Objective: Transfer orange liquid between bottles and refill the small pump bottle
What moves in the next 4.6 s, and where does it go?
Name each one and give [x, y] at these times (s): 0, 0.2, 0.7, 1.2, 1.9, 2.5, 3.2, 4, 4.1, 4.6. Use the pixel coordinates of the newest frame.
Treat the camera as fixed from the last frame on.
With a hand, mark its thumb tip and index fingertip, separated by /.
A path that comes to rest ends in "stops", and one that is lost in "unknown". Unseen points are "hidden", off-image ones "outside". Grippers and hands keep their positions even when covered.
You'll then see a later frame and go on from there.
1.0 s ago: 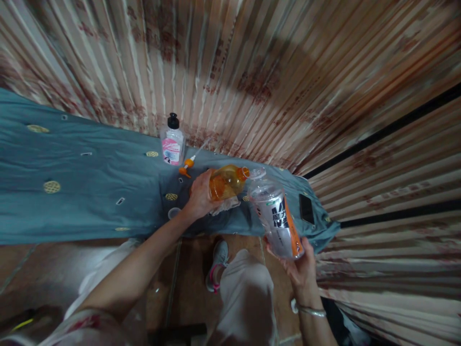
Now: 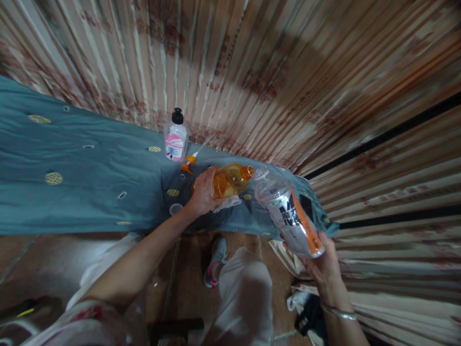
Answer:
large clear bottle with silver and orange label: [289, 214] [291, 214] [295, 214] [298, 214] [302, 214] stops
left hand: [224, 199]/[218, 169] [224, 199]/[219, 169] [224, 199]/[219, 170] [225, 200]/[221, 169] [226, 200]/[222, 170] [230, 200]/[222, 171] stops
right hand: [313, 230]/[299, 220] [317, 228]/[303, 221] [323, 226]/[308, 221] [329, 224]/[314, 222] [336, 223]/[318, 221] [340, 222]/[321, 222] stops

